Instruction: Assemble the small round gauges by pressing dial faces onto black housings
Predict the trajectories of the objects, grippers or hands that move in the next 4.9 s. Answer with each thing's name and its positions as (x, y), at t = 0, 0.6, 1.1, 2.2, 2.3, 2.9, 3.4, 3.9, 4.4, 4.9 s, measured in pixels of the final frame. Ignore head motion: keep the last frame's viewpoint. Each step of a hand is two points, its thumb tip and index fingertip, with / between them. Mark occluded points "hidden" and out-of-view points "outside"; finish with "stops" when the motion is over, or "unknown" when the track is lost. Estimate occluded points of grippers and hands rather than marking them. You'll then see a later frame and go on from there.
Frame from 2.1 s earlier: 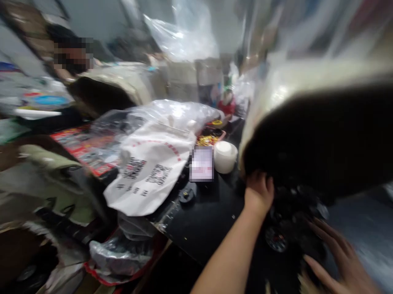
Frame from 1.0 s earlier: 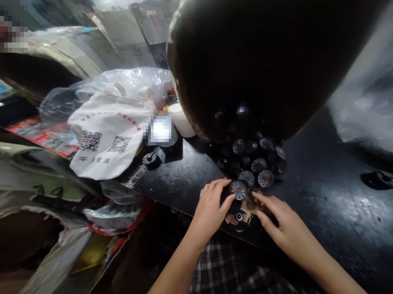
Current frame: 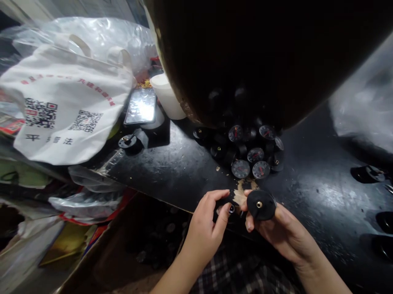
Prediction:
small round black gauge: (260, 204) (247, 201) (236, 213) (231, 222) (213, 243) hidden hidden hidden hidden hidden
small round black gauge: (261, 170) (261, 170) (261, 170) (261, 170) (257, 171) (235, 212) (234, 212) (234, 210) (173, 228) hidden
small round black gauge: (241, 168) (241, 168) (241, 168) (241, 168) (241, 168) (241, 168) (241, 168) (241, 168) (238, 194) (242, 202)
left hand: (225, 205)/(229, 194) (213, 208)/(220, 196) (225, 202)/(229, 202) (225, 221)/(227, 213) (199, 232)/(202, 222) (228, 202)/(229, 199) (225, 201)/(230, 203) (226, 201)/(229, 201) (175, 230)/(177, 221) (215, 213)/(212, 200)
right hand: (274, 206)/(248, 197) (244, 212)/(244, 186) (233, 221)/(232, 186) (253, 189)/(249, 166) (263, 178)/(257, 159) (238, 218)/(232, 194) (232, 226)/(230, 186) (234, 226)/(231, 187) (238, 191)/(231, 178) (241, 213)/(237, 188)

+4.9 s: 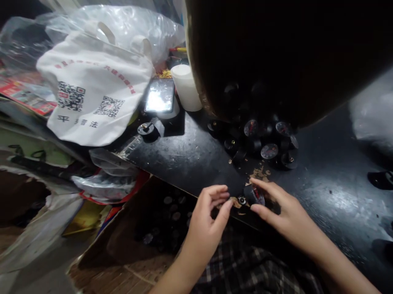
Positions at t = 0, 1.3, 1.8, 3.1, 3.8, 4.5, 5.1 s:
small round black gauge: (254, 194) (249, 204) hidden hidden hidden hidden hidden
small round black gauge: (269, 151) (269, 151) (260, 187) (246, 202) (236, 215) (238, 192) (249, 210)
left hand: (228, 202)/(225, 190) (242, 197)/(241, 195) (177, 209)/(180, 201) (238, 190)/(239, 193) (240, 223)/(233, 196) (214, 217)/(210, 194) (243, 210)/(244, 200)
right hand: (252, 205)/(250, 182) (245, 208)/(241, 178) (258, 191)/(254, 171) (240, 214)/(240, 179) (253, 197)/(244, 197) (240, 199)/(245, 189) (261, 214)/(250, 194)

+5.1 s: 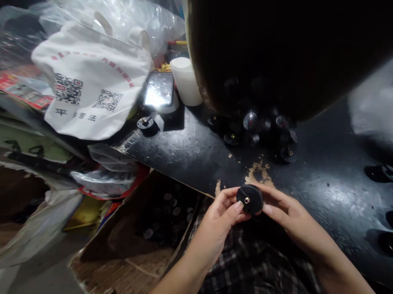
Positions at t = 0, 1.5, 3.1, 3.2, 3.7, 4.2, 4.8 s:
small round black gauge: (249, 200) (257, 195) hidden hidden hidden hidden hidden
small round black gauge: (289, 153) (289, 153) (276, 169) (250, 182) (256, 185) (246, 191) (247, 191)
left hand: (243, 200)/(244, 191) (227, 200)/(230, 185) (189, 198)/(191, 192) (210, 197)/(215, 191) (224, 195)/(227, 182) (238, 185)/(240, 188) (237, 184)/(239, 186)
right hand: (260, 204)/(250, 186) (255, 207)/(251, 179) (265, 173)/(267, 160) (254, 190)/(253, 169) (251, 196)/(249, 175) (241, 209)/(244, 170) (242, 212)/(242, 171)

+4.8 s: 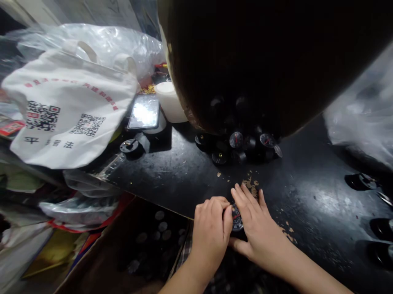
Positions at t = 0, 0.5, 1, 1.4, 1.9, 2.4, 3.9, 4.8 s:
small round black gauge: (236, 217) (225, 224) hidden hidden hidden hidden hidden hidden
small round black gauge: hidden (240, 176) (246, 210) (236, 220) (236, 217) (237, 231) hidden hidden
small round black gauge: (236, 140) (236, 140) (236, 140) (236, 140) (236, 140) (236, 140) (240, 213) (244, 209)
left hand: (226, 209)/(229, 210) (232, 217)/(227, 211) (219, 219)/(220, 204) (228, 215)/(229, 209) (229, 216)/(230, 210) (228, 234)/(233, 219) (216, 201)/(221, 197) (223, 204)/(228, 206)
right hand: (234, 238)/(231, 193) (239, 177)/(236, 167) (242, 223)/(237, 198) (233, 230)/(231, 199) (228, 236)/(232, 193) (244, 194)/(242, 169) (240, 224)/(234, 199) (244, 220)/(240, 198)

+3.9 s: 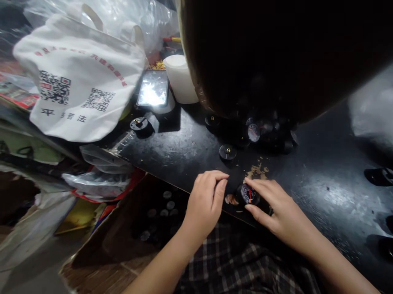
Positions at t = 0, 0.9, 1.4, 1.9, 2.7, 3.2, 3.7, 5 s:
small round black gauge: (249, 194) (254, 191) (245, 199) (243, 200) hidden hidden hidden hidden
small round black gauge: (228, 153) (228, 153) (228, 153) (228, 153) (231, 194) (246, 196) (243, 202) hidden
left hand: (225, 181)/(230, 178) (232, 184)/(236, 187) (238, 190)/(239, 192) (237, 190)/(239, 192) (226, 200)/(231, 183) (230, 192)/(234, 187) (234, 189)/(236, 192) (233, 196)/(234, 190)
right hand: (248, 205)/(243, 181) (252, 202)/(249, 180) (239, 214)/(243, 175) (239, 215)/(241, 175) (238, 196)/(233, 180) (246, 206)/(243, 182) (238, 214)/(240, 175) (247, 207)/(240, 185)

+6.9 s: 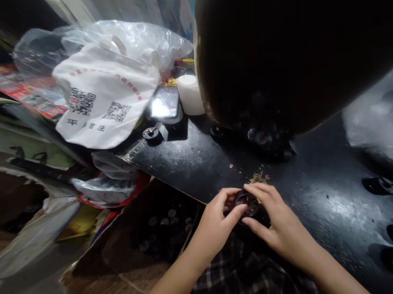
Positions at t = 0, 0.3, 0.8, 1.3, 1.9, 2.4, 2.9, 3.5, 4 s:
small round black gauge: (247, 204) (257, 197) (247, 204) (248, 204) (246, 205) hidden hidden hidden hidden
small round black gauge: hidden hidden hidden hidden (286, 152) (265, 206) (246, 204) (245, 206) (173, 216)
left hand: (245, 204)/(245, 192) (229, 203)/(232, 192) (238, 197)/(241, 198) (239, 197)/(240, 197) (240, 204)/(250, 196) (230, 201)/(231, 197) (240, 204)/(239, 198) (239, 202)/(239, 196) (184, 218)/(182, 208)
right hand: (248, 211)/(244, 186) (254, 208)/(250, 184) (241, 220)/(245, 180) (240, 220)/(245, 179) (281, 167)/(281, 148) (256, 212)/(249, 187) (238, 226)/(241, 182) (237, 226)/(240, 182) (291, 161)/(288, 146)

